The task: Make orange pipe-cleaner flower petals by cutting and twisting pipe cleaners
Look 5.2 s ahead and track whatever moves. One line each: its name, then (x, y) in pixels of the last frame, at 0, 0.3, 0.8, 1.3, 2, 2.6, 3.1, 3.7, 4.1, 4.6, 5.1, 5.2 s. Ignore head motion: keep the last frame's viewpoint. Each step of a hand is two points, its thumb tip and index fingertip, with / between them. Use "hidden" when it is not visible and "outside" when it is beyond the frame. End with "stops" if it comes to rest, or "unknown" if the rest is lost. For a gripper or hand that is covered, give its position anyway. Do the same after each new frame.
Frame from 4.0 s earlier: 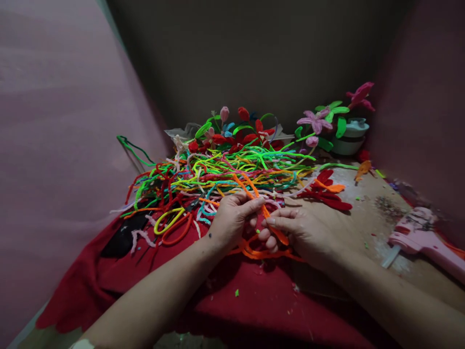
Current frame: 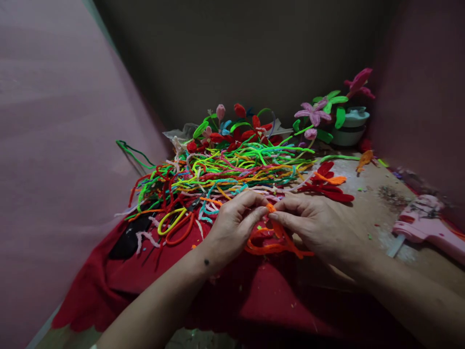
orange pipe cleaner petal: (271, 210) (271, 212) (270, 211) (269, 210) (268, 219) (276, 201) (282, 198) (279, 201) (278, 202) (280, 202) (277, 203) (276, 203)
left hand: (267, 209)/(270, 213) (270, 212)/(269, 215) (271, 207)/(268, 209) (270, 207)/(267, 211) (264, 205)/(263, 213) (268, 207)/(272, 201) (284, 237)/(292, 234) (269, 224)/(280, 222) (271, 225)/(275, 224) (278, 224)/(283, 216) (285, 222)/(278, 203) (285, 223)/(279, 203)
right hand: (271, 215)/(273, 229) (275, 216)/(277, 231) (269, 211)/(274, 233) (265, 218)/(267, 232) (264, 226)/(264, 235) (271, 211)/(269, 215) (277, 208)/(279, 211) (276, 207)/(276, 221) (275, 210)/(280, 223) (275, 212)/(277, 220) (275, 215)/(273, 223) (275, 216)/(274, 224)

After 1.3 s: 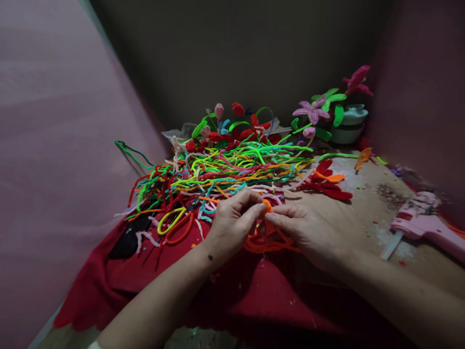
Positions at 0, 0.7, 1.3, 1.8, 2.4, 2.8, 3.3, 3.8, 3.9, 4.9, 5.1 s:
orange pipe cleaner petal: (267, 208) (266, 217) (275, 200) (280, 196) (277, 199) (276, 200) (279, 200) (275, 201) (275, 202) (281, 197) (279, 198)
left hand: (268, 206)/(266, 209) (263, 203)/(261, 211) (266, 206)/(270, 199) (283, 235)/(291, 232) (267, 223)/(278, 220) (270, 223)/(274, 222) (277, 223)/(281, 214) (283, 220)/(276, 202) (283, 221)/(278, 202) (280, 227)/(280, 198) (280, 215)/(279, 209)
right hand: (264, 216)/(265, 231) (262, 224)/(262, 233) (270, 210)/(267, 213) (275, 207)/(277, 209) (274, 206)/(274, 219) (274, 209)/(278, 221) (273, 210)/(275, 218) (273, 214)/(272, 221) (274, 214)/(272, 223) (276, 205)/(271, 206) (275, 207)/(272, 213)

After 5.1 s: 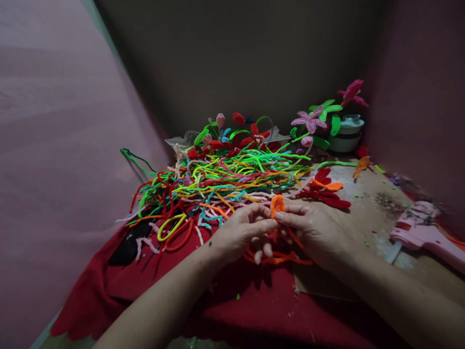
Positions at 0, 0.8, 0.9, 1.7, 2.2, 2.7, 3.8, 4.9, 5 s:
orange pipe cleaner petal: (277, 207) (279, 221) (275, 206) (263, 210) (261, 214) (263, 208) (283, 214) (268, 227) (269, 229)
left hand: (278, 224)/(278, 217) (279, 229)/(280, 238) (274, 222)/(276, 230) (272, 229)/(281, 213) (275, 230)/(270, 222) (271, 226)/(272, 217) (268, 232)/(271, 235) (270, 224)/(273, 220) (269, 223)/(272, 221)
right hand: (273, 216)/(270, 222) (278, 203)/(271, 209) (277, 208)/(272, 213) (277, 219)/(273, 221) (278, 226)/(273, 234) (281, 225)/(280, 238) (280, 201)/(286, 212) (262, 236)/(276, 249) (266, 235)/(281, 252)

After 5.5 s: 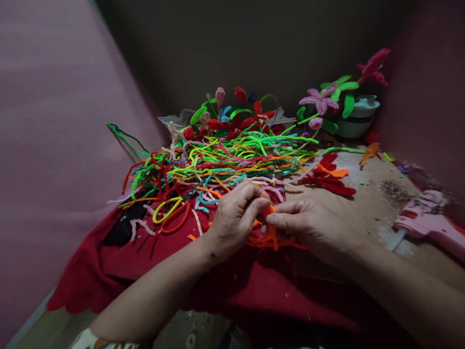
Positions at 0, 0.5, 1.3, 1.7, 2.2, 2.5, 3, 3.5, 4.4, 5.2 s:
orange pipe cleaner petal: (268, 211) (267, 206) (266, 199) (272, 191) (268, 195) (272, 200) (269, 195) (267, 198) (268, 210) (269, 209)
left hand: (265, 198)/(266, 209) (270, 201)/(268, 210) (276, 201)/(271, 204) (280, 215)/(278, 214) (279, 208)/(280, 209) (267, 212)/(264, 219) (273, 210)/(276, 209) (268, 207)/(270, 208) (271, 205)/(271, 205) (269, 202)/(270, 205)
right hand: (266, 220)/(266, 232) (267, 219)/(280, 234) (267, 209)/(271, 223) (274, 199)/(285, 209) (274, 202)/(276, 212) (277, 206)/(275, 213) (272, 202)/(279, 206) (267, 207)/(278, 212) (270, 221)/(271, 224) (267, 216)/(276, 229)

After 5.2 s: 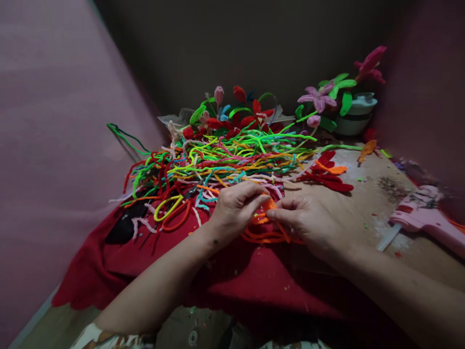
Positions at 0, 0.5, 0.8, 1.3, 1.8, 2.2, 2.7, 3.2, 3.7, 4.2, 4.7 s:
orange pipe cleaner petal: (268, 206) (267, 200) (269, 198) (288, 175) (286, 173) (289, 176) (285, 188) (284, 192) (281, 192) (281, 195) (278, 191)
left hand: (268, 198)/(269, 201) (275, 198)/(274, 207) (277, 196)/(273, 206) (278, 195)/(275, 205) (292, 195)/(290, 194) (288, 193)/(285, 207) (281, 198)/(277, 211) (280, 196)/(276, 213) (280, 196)/(278, 206) (280, 200)/(278, 207) (280, 195)/(278, 205)
right hand: (265, 212)/(275, 224) (266, 211)/(281, 226) (267, 208)/(278, 219) (280, 184)/(283, 188) (280, 182)/(281, 185) (285, 177)/(282, 179) (289, 177)/(281, 178) (290, 179)/(290, 192) (280, 185)/(282, 192) (282, 192)/(287, 197) (280, 185)/(279, 201)

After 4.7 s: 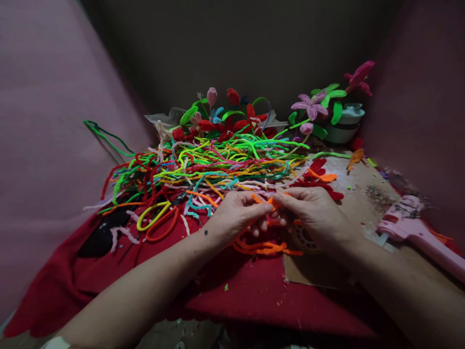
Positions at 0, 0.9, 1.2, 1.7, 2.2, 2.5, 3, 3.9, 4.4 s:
orange pipe cleaner petal: (272, 202) (281, 192) (283, 191) (282, 197) (287, 196) (285, 199) (294, 187) (289, 192) (322, 174)
left hand: (274, 206)/(272, 216) (275, 203)/(275, 206) (273, 203)/(271, 202) (269, 210)/(273, 212) (273, 209)/(271, 217) (270, 209)/(266, 218) (256, 186)/(258, 188) (261, 211)/(265, 205) (293, 176)/(291, 184)
right hand: (274, 195)/(273, 211) (270, 199)/(269, 201) (272, 198)/(273, 201) (271, 205)/(278, 213) (273, 201)/(272, 205) (274, 204)/(275, 211) (279, 194)/(287, 205) (273, 197)/(284, 211) (263, 224)/(272, 243)

